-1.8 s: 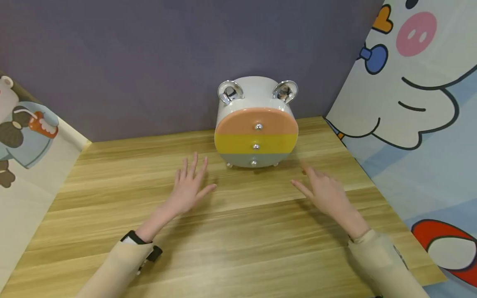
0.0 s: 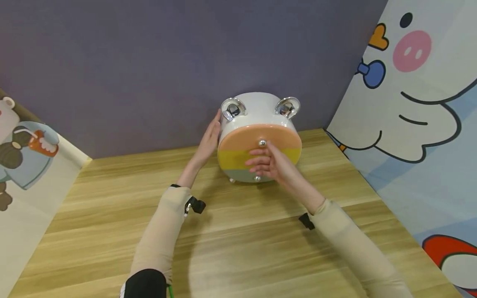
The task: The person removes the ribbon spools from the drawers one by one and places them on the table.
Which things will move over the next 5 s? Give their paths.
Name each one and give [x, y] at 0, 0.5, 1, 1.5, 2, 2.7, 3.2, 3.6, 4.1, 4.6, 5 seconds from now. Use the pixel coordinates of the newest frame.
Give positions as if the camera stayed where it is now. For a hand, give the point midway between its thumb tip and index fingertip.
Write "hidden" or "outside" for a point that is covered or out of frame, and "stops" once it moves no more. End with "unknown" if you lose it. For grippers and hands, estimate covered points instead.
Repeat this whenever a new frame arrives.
peach drawer with silver knob: [259, 137] [260, 137] [259, 137] [260, 140] [261, 142] [261, 145] [263, 149] [263, 152] [264, 154] [265, 159] [265, 161]
right hand: [260, 147] [261, 142] [261, 140] [261, 143] [263, 147] [265, 153] [267, 158] [266, 164] [268, 169] [270, 175] [270, 179]

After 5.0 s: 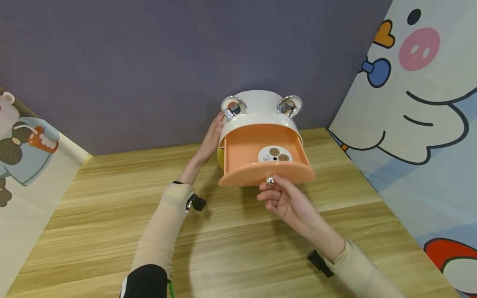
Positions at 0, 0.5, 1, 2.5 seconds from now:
right hand: [271, 180] [270, 185] [267, 189] [275, 154]

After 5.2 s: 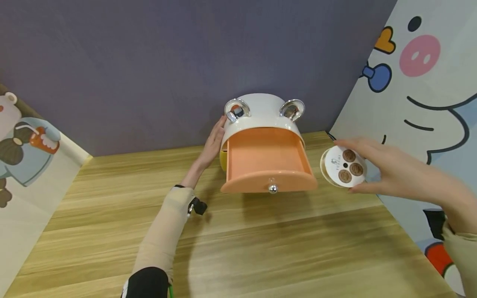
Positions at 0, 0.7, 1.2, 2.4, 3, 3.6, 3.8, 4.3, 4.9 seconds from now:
white ribbon spool with brown circles: [344, 166] [355, 197] [329, 213] [262, 228] [240, 224] [237, 225] stops
right hand: [348, 171] [358, 201] [331, 218] [264, 232] [241, 227] [237, 229] [238, 230] [237, 230] [247, 225]

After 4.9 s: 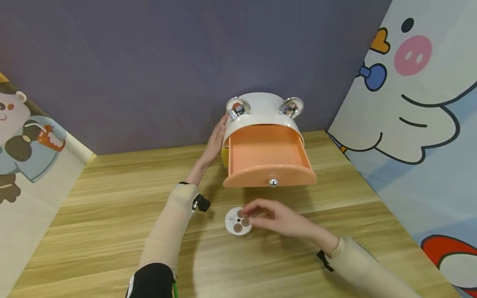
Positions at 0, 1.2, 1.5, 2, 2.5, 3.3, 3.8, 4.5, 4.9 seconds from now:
peach drawer with silver knob: [269, 161] [268, 158] [267, 156] [266, 151] [265, 145] [263, 138] stops
right hand: [248, 218] [268, 182] [266, 177] [265, 169] [264, 159] [262, 146] [261, 145] [264, 161] [263, 166]

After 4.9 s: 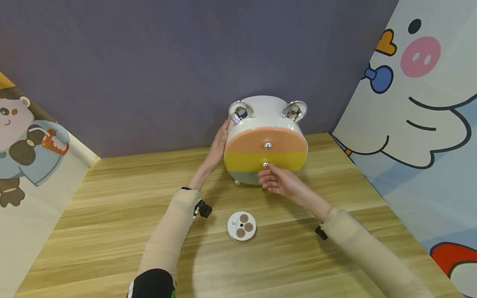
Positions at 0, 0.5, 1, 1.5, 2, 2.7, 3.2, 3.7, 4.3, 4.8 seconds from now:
yellow drawer with silver knob: [265, 162] [266, 162] [265, 162] [266, 163] [266, 165] [267, 170] [268, 174] [268, 178] [270, 181] [270, 184]
right hand: [265, 170] [263, 167] [263, 167] [264, 168] [265, 173] [266, 180] [267, 187] [267, 194] [269, 200] [269, 204]

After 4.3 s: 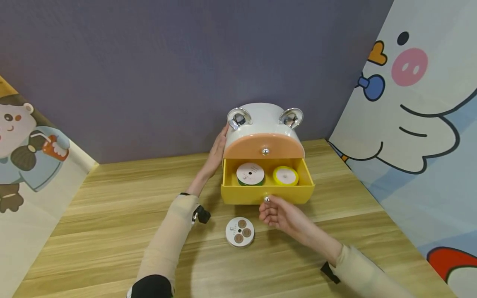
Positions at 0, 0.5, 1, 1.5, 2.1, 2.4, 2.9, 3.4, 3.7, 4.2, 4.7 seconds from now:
green ribbon spool: [250, 175] [250, 175] [250, 175] [250, 175] [250, 175] [250, 175] [247, 181] [246, 182] [242, 180] [245, 177] [271, 198]
right hand: [267, 204] [267, 208] [268, 213] [265, 235] [255, 180] [253, 181] [251, 184] [252, 181] [250, 181] [254, 177] [279, 196]

